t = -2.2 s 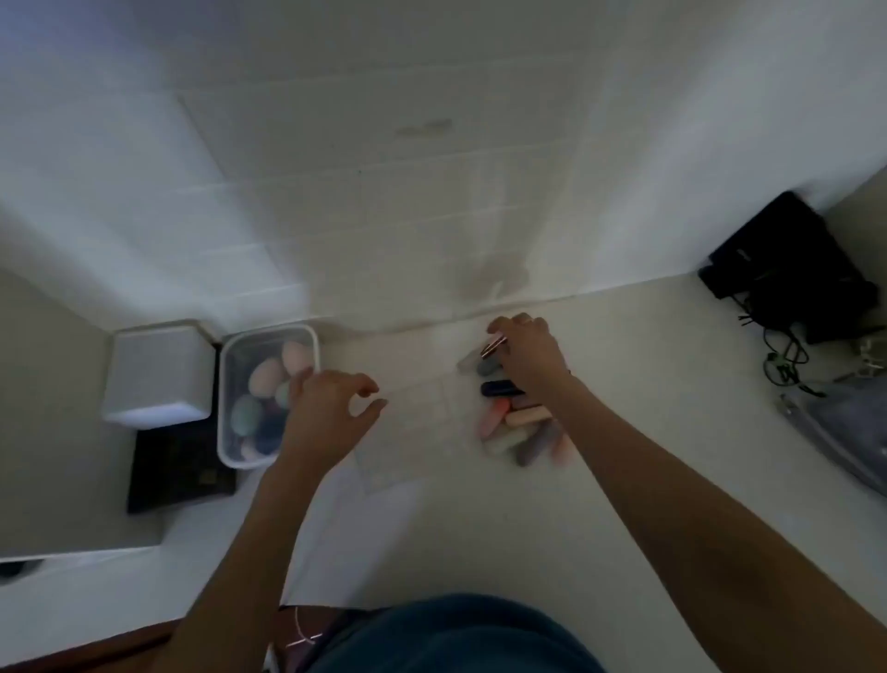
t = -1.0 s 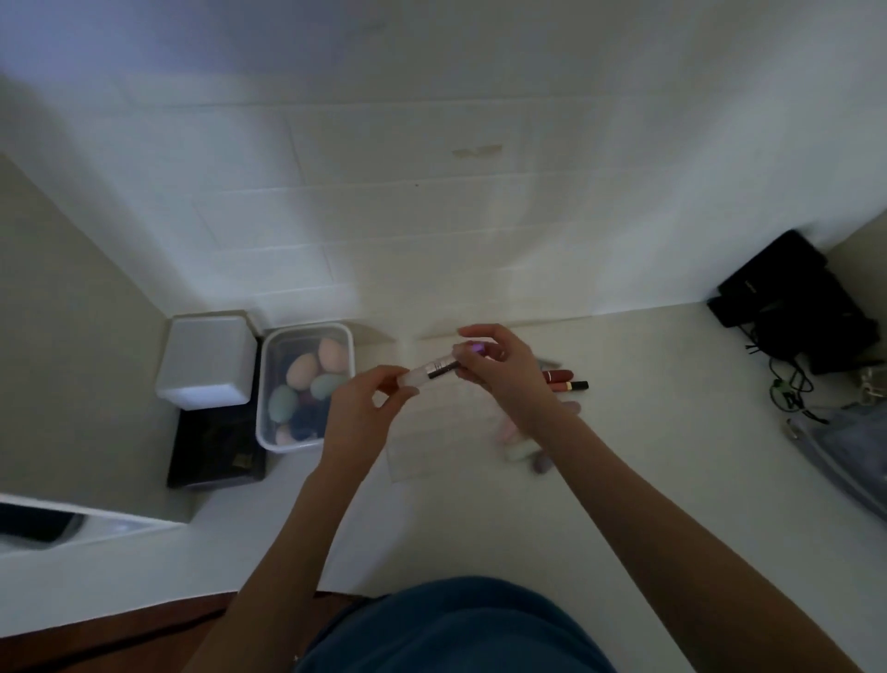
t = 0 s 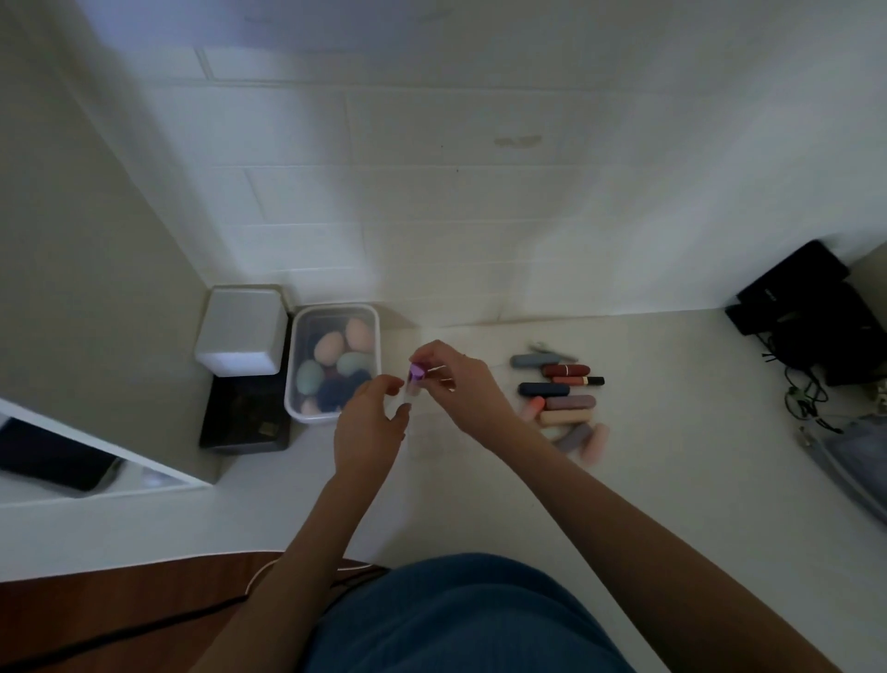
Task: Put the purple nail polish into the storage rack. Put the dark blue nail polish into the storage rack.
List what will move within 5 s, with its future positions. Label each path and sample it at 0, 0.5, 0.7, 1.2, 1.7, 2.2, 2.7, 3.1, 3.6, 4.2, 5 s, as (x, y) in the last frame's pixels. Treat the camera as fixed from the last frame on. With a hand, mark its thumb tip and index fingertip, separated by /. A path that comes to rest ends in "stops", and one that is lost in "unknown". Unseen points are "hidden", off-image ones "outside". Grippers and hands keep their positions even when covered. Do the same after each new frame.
dark blue nail polish: (543, 390) (543, 390) (543, 390) (543, 390) (543, 390) (543, 390) (535, 400) (545, 417) (615, 408) (697, 493) (626, 418)
light brown nail polish: (570, 402) (570, 402) (570, 402) (570, 402) (570, 402) (570, 402) (570, 402) (570, 402) (570, 402) (570, 402) (597, 413)
beige nail polish: (564, 416) (564, 416) (564, 416) (564, 416) (564, 416) (564, 416) (564, 416) (564, 416) (564, 416) (607, 537) (586, 434)
white nail polish: (553, 351) (553, 351) (553, 351) (555, 346) (551, 342) (547, 355) (542, 369) (539, 382) stops
left hand: (404, 401)/(400, 384) (425, 373)/(413, 366) (417, 370)/(415, 349) (414, 367)/(409, 365) (418, 368)/(408, 365) (417, 370)/(409, 366) (416, 380)/(405, 365) (418, 390)/(407, 360) (419, 411)/(401, 399) (541, 560)/(579, 557) (593, 494)/(602, 439)
right hand: (427, 376)/(416, 365) (567, 361)/(551, 356) (582, 361)/(566, 356) (584, 367)/(574, 346) (576, 355)/(569, 356) (571, 359)/(565, 353) (558, 396)/(551, 381) (558, 415)/(555, 405) (625, 422)/(626, 409) (694, 514)/(703, 506) (619, 432)/(631, 427)

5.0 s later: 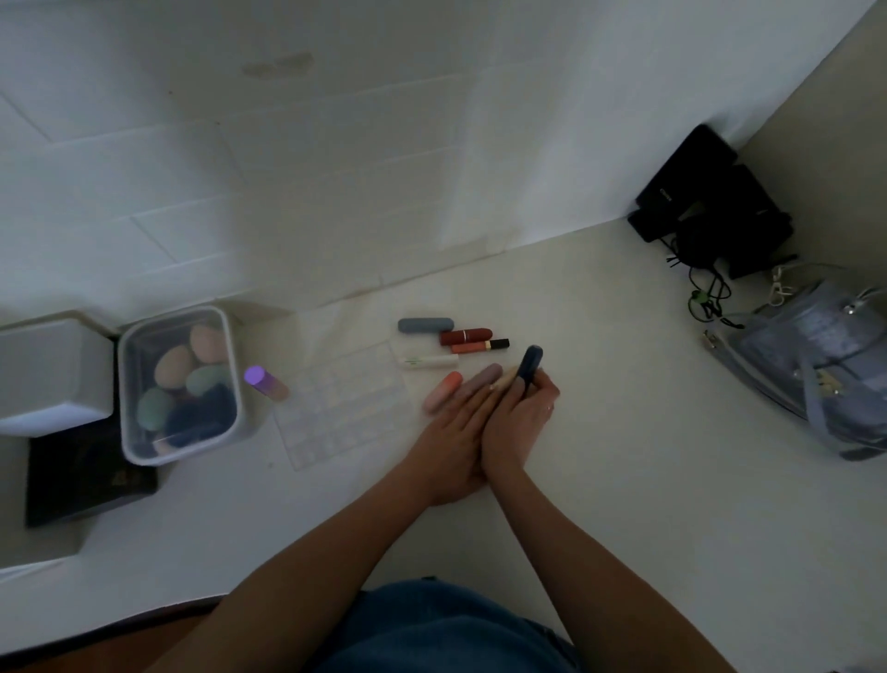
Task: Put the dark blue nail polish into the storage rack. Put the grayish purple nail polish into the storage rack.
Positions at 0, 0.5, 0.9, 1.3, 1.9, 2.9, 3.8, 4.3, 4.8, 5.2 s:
dark blue nail polish: (528, 366) (502, 338) (506, 338) (440, 384) (315, 363) (294, 382) stops
grayish purple nail polish: (460, 412) (460, 412) (460, 412) (460, 412) (460, 412) (509, 399) (454, 420) (397, 445) (418, 446) (408, 444)
light brown nail polish: (481, 380) (449, 348) (446, 348) (413, 381) stops
beige nail polish: (483, 394) (471, 339) (475, 342) (456, 365) stops
peach pink tube: (479, 408) (479, 408) (479, 408) (479, 408) (479, 408) (479, 408) (479, 408) (495, 393) (509, 380) (519, 371)
pink tube with coral cap: (442, 391) (413, 370) (407, 368) hidden hidden (406, 376) stops
left hand: (502, 455)/(506, 395) (478, 403)/(475, 361) (471, 401)/(466, 356) (418, 381)/(416, 352) (288, 413)/(280, 427) (355, 424)/(342, 424) (432, 417)/(432, 394) (410, 430)/(412, 427) (427, 434)/(426, 437) (419, 433)/(417, 436)
right hand: (523, 383)/(537, 372) (495, 351)/(501, 345) (503, 352)/(508, 348) (448, 393)/(445, 376) (312, 364)/(331, 358) (523, 391)/(538, 370) (452, 431)/(469, 432) (555, 415)/(576, 386) (618, 448)/(643, 420) (510, 369)/(522, 351)

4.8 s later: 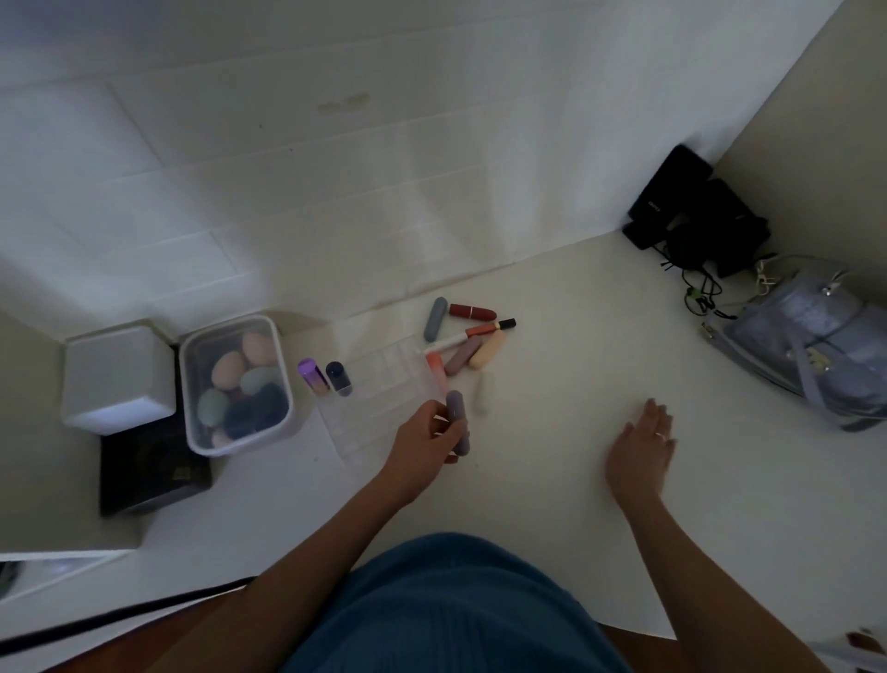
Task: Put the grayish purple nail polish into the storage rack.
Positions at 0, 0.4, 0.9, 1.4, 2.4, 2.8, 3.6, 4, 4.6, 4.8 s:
grayish purple nail polish: (457, 422) (449, 421) (433, 420) (425, 422) (418, 419) (419, 419) (412, 410) (366, 343) (356, 368) (356, 367)
grayish blue nail polish: (435, 319) (435, 319) (435, 319) (419, 307) (419, 317) stops
peach pink tube: (537, 362) (540, 357) (459, 317) (444, 318) (447, 325) stops
left hand: (460, 419)/(460, 423) (453, 418)/(451, 421) (437, 414)/(435, 424) (431, 421)/(427, 427) (424, 415)/(419, 419) (424, 417)/(419, 417) (427, 433)/(419, 403) (374, 410)/(372, 399) (362, 422)/(371, 406) (379, 420)/(386, 408)
right hand: (634, 431)/(654, 405) (530, 361)/(539, 345) (469, 319)/(454, 311) (448, 320)/(444, 305) (453, 343)/(446, 302) (455, 364)/(440, 333) (403, 381)/(391, 372) (371, 331)/(362, 323) (364, 358)/(361, 358) (459, 326)/(459, 327)

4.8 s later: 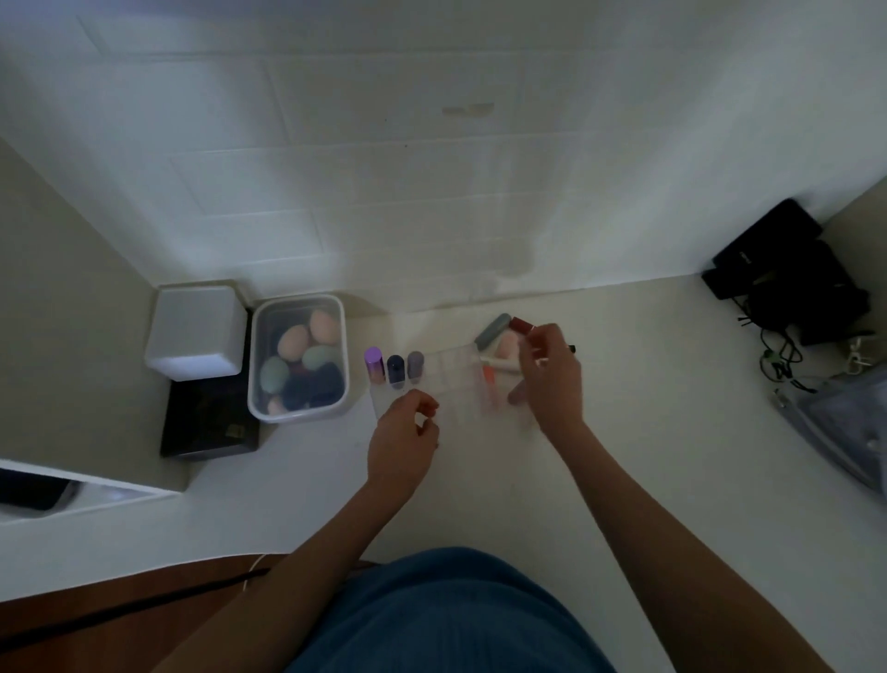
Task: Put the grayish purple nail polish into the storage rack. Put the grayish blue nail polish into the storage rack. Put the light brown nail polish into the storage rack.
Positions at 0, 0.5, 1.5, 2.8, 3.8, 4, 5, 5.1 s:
grayish blue nail polish: (492, 330) (493, 329) (472, 364) (433, 363) stops
light brown nail polish: (518, 394) (518, 394) (518, 394) (518, 394) (530, 377) (516, 386) (478, 375) (476, 370)
left hand: (427, 421)/(435, 411) (431, 422)/(439, 410) (455, 382)/(456, 360) (418, 390)/(417, 386) (481, 403)/(483, 396) (485, 394)/(501, 403) (453, 386)/(479, 394) (447, 386)/(474, 396)
right hand: (523, 344)/(523, 345) (519, 316)/(507, 310) (493, 359)/(482, 326) (441, 365)/(426, 343) (501, 395)/(544, 357) (485, 411)/(530, 362) (493, 357)/(483, 348) (493, 351)/(486, 339)

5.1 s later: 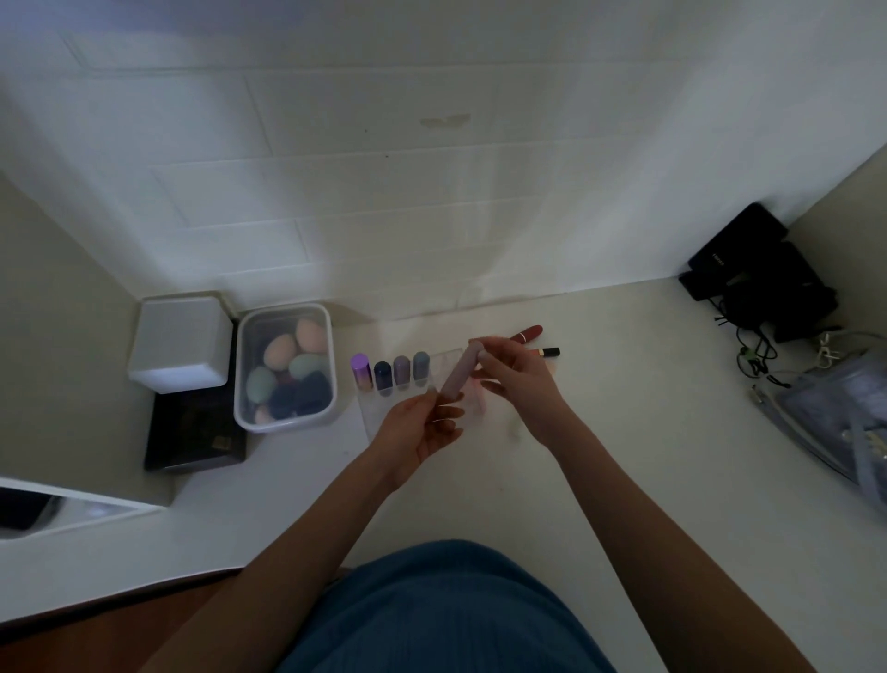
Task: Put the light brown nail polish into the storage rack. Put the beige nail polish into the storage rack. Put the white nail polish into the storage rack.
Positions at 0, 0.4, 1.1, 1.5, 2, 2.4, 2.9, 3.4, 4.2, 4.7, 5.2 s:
light brown nail polish: (462, 372) (442, 350) (439, 359) stops
beige nail polish: (539, 378) (539, 378) (536, 386) (532, 388) (490, 370) (485, 383) (471, 389) (475, 339) (457, 354) stops
left hand: (435, 390)/(461, 399) (427, 402)/(446, 403) (433, 410)/(445, 409) (434, 412)/(445, 410) (478, 410)/(478, 400) (478, 411)/(478, 405) (450, 384)/(451, 368) (434, 403)/(441, 394) (429, 409)/(437, 399) (434, 411)/(443, 405) (433, 413)/(444, 407)
right hand: (478, 353)/(471, 343) (458, 342)/(445, 328) (532, 384)/(528, 372) (551, 393)/(534, 377) (486, 385)/(486, 356) (481, 388)/(493, 353) (469, 400)/(489, 392) (473, 341)/(480, 326) (484, 370)/(462, 321) (517, 432)/(521, 400) (513, 422)/(497, 390)

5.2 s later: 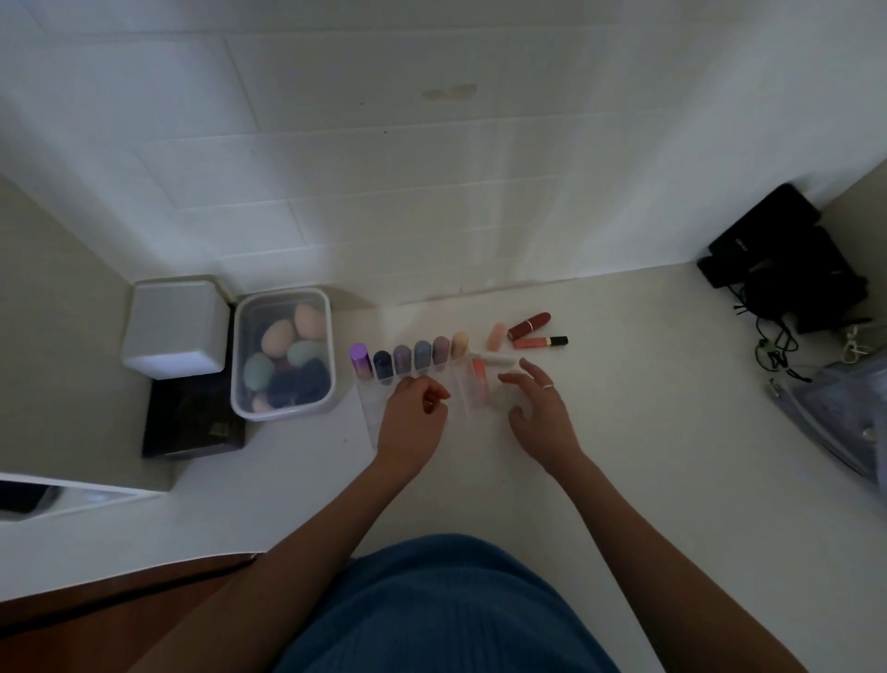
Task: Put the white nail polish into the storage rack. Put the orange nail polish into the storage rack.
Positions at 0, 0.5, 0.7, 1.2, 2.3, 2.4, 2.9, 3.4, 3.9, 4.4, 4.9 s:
white nail polish: (495, 358) (495, 358) (495, 358) (508, 353) (373, 386) (369, 387) (372, 376) (366, 386) stops
left hand: (434, 404)/(445, 397) (435, 402)/(444, 399) (436, 404)/(446, 401) (446, 392)/(452, 381) (369, 410)/(366, 397) (365, 412)/(358, 401) (349, 421)/(337, 403) (366, 411)/(371, 403) (451, 407)/(463, 400) (463, 411)/(471, 410) (464, 411)/(471, 412)
right hand: (516, 413)/(501, 380) (509, 355)/(513, 343) (501, 360)/(507, 351) (525, 361)/(522, 357) (398, 364)/(403, 369) (395, 362)/(401, 366) (393, 361)/(395, 367) (388, 384)/(386, 384) (519, 378)/(512, 359) (534, 350)/(525, 333) (543, 343)/(527, 319)

